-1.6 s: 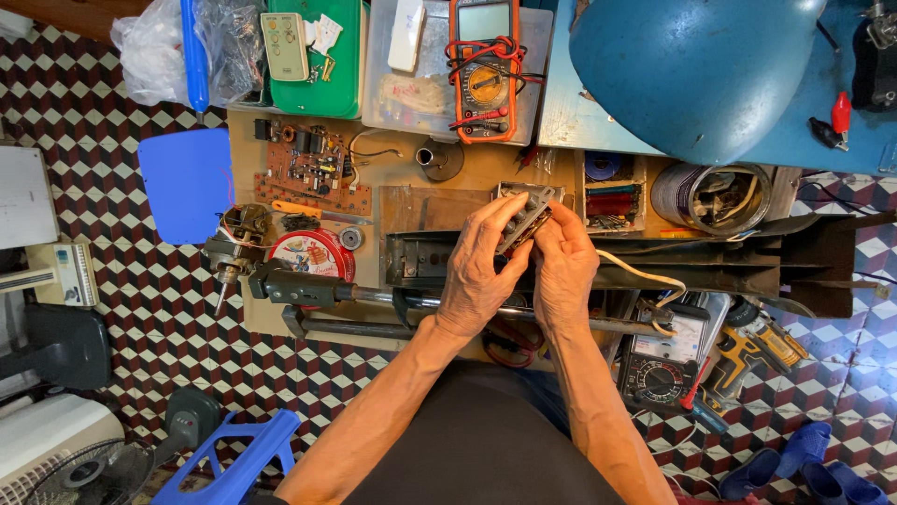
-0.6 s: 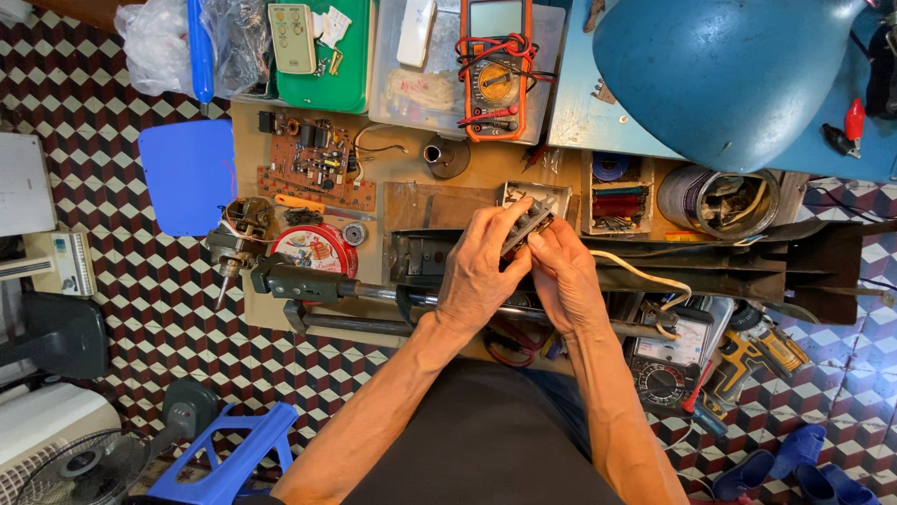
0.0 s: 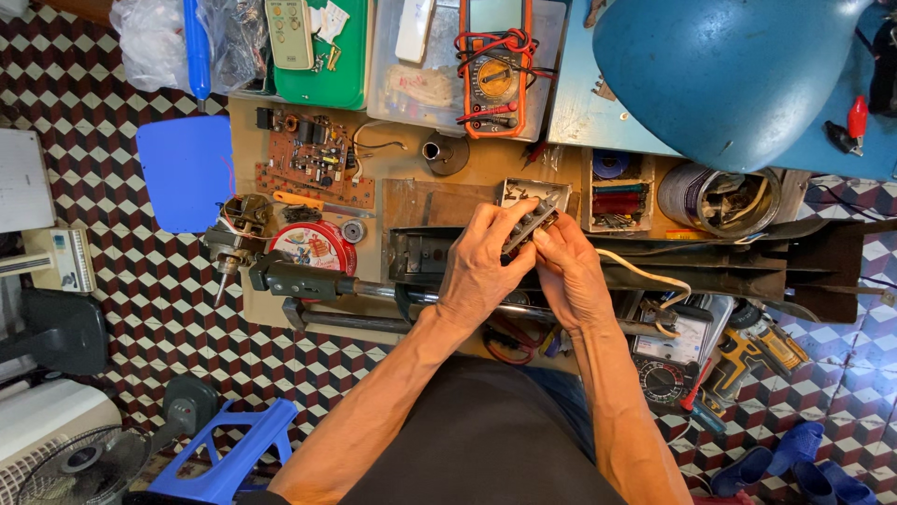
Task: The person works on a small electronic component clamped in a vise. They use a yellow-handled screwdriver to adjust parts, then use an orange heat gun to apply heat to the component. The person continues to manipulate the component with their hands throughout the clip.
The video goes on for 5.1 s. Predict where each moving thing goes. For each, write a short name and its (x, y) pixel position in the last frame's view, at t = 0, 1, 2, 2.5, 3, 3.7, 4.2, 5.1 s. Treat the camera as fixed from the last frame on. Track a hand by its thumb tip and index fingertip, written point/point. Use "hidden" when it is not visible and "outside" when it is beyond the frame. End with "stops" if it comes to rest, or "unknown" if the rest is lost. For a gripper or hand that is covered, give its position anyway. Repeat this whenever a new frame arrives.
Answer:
push-button fan switch assembly: (530, 224) (522, 221) (520, 218) (518, 216) (514, 220) (516, 219) (519, 220) (499, 209)
left hand: (530, 244)/(531, 200) (527, 245)/(508, 200) (515, 250)/(491, 212) (511, 246)/(491, 209) (519, 250)/(501, 194) (521, 245)/(517, 196) (521, 246)/(520, 195) (478, 213)/(483, 196)
right hand: (540, 236)/(537, 208) (539, 230)/(539, 204) (537, 226)/(538, 200) (567, 216)/(539, 201) (549, 221)/(534, 206) (558, 217)/(540, 206) (560, 218)/(543, 203) (524, 223)/(525, 200)

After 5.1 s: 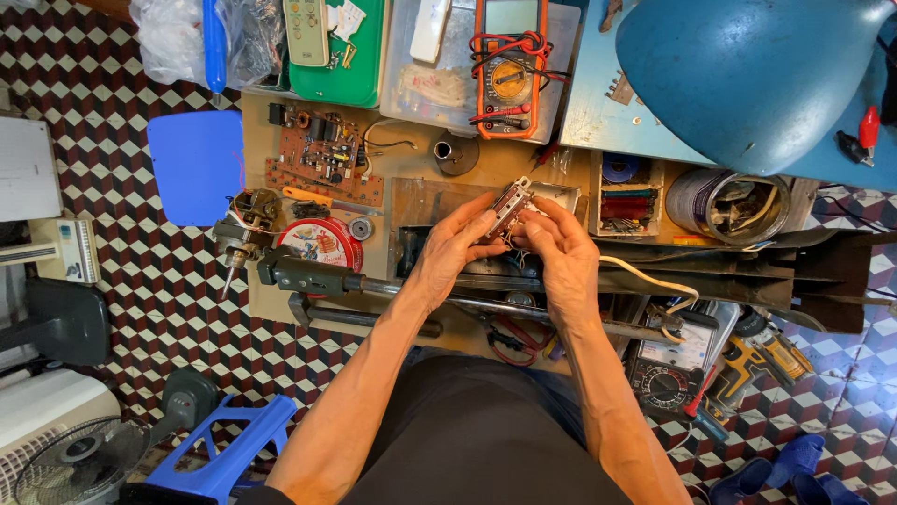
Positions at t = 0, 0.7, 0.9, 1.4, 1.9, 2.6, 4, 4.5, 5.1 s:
push-button fan switch assembly: (509, 209) (508, 208) (507, 208) (507, 211) (509, 213) (527, 225) (509, 222) stops
left hand: (488, 213)/(492, 196) (484, 213)/(499, 199) (485, 214)/(498, 198) (485, 212)/(499, 199) (487, 214)/(502, 202) (517, 252)/(517, 200) (514, 233)/(505, 204) stops
right hand: (533, 224)/(534, 201) (513, 227)/(517, 216) (517, 225)/(517, 215) (513, 225)/(525, 214) (517, 226)/(527, 210) (557, 236)/(542, 229) (545, 229)/(529, 221) stops

